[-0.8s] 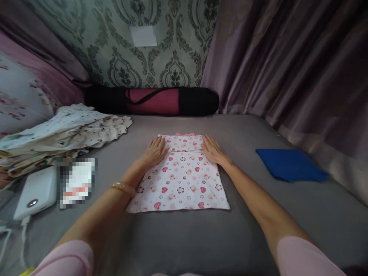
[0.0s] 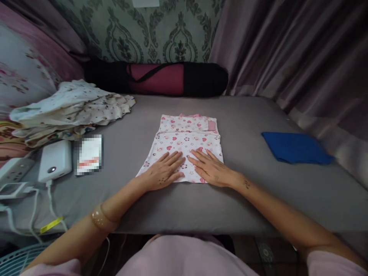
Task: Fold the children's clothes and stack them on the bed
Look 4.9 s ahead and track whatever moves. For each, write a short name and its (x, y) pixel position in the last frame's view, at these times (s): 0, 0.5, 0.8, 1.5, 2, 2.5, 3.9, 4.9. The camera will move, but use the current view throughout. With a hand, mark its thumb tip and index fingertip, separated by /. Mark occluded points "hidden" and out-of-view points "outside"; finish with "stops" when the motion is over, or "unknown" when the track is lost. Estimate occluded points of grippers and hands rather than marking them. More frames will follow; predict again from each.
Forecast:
white and pink patterned children's shirt: (185, 150) (185, 150) (185, 150) (187, 149) (187, 134) (187, 129) (188, 128) (189, 145)
left hand: (182, 175)/(186, 159) (160, 183)/(168, 167) (145, 185)/(151, 175) (139, 177)/(148, 173) (151, 126)/(151, 126) (159, 116)/(161, 115) (162, 136)/(156, 139) (163, 147)/(159, 139)
right hand: (197, 172)/(188, 160) (213, 192)/(202, 178) (230, 191)/(221, 178) (234, 180)/(222, 175) (230, 133)/(224, 135) (218, 117)/(215, 116) (216, 138)/(219, 144) (222, 150)/(221, 142)

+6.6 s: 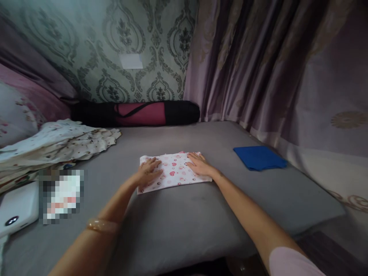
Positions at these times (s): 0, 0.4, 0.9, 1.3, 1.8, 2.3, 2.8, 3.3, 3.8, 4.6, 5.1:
left hand: (162, 169)/(161, 162) (143, 163)/(137, 165) (147, 167)/(141, 173) (148, 161)/(139, 160) (154, 168)/(151, 165) (153, 163)/(149, 156) (150, 167)/(147, 162) (151, 177)/(149, 167) (158, 171)/(160, 166) (163, 174)/(158, 162) (161, 172)/(158, 161)
right hand: (188, 162)/(185, 155) (207, 152)/(204, 156) (199, 158)/(200, 159) (200, 155)/(200, 151) (200, 159)/(196, 154) (203, 157)/(200, 149) (201, 167)/(201, 154) (207, 173)/(206, 162) (202, 153)/(203, 156) (202, 152)/(203, 151) unknown

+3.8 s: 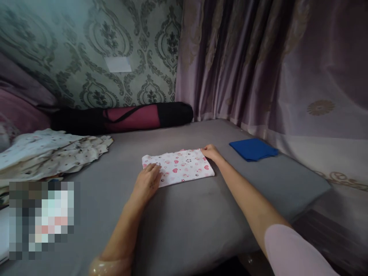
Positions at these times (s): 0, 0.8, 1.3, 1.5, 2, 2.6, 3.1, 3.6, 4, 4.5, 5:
left hand: (161, 173)/(161, 168) (165, 176)/(158, 164) (164, 174)/(158, 163) (166, 175)/(163, 163) (166, 178)/(162, 166) (161, 177)/(157, 165) (131, 168)/(131, 163) (133, 169)/(134, 163) (148, 165)/(147, 159) (176, 166)/(175, 158) (170, 166)/(168, 158)

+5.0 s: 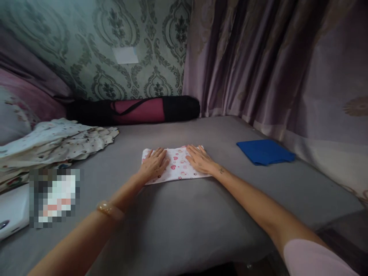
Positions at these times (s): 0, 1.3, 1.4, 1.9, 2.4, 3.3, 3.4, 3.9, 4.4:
left hand: (169, 162)/(168, 153) (155, 167)/(154, 158) (155, 168)/(154, 159) (156, 170)/(155, 160) stops
right hand: (186, 158)/(185, 150) (204, 147)/(199, 145) (207, 147)/(202, 144) (209, 151)/(204, 148) (204, 155)/(201, 150) (195, 164)/(188, 158) (196, 164)/(190, 159) (205, 149)/(206, 147) (204, 153)/(199, 148)

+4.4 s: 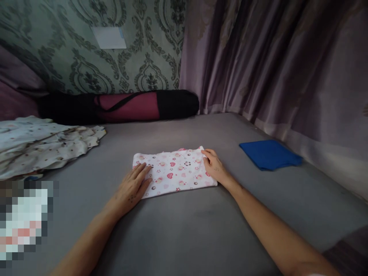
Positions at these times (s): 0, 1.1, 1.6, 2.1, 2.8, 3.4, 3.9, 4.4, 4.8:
left hand: (150, 180)/(151, 167) (151, 180)/(151, 167) (154, 184)/(154, 169) (152, 181)/(153, 168) (154, 183)/(152, 167) (152, 170)/(153, 167) (171, 164)/(170, 155) unknown
right hand: (205, 158)/(199, 152) (214, 163)/(211, 166) (211, 179)/(217, 186) (203, 161)/(201, 164) (188, 160)/(187, 151) (188, 158)/(188, 150) (176, 160)/(175, 153) (194, 154)/(192, 151) (193, 156)/(193, 153)

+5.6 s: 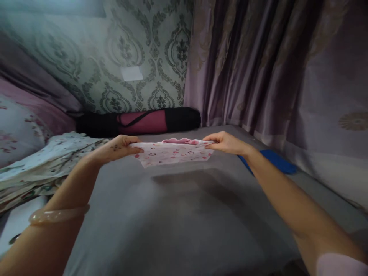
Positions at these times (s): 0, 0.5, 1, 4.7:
white and pink patterned children's shirt: (174, 152) (174, 180) (174, 177) (206, 170)
right hand: (204, 148)/(198, 146) (195, 175)/(188, 168) (175, 175)/(173, 165) (231, 165)/(231, 166)

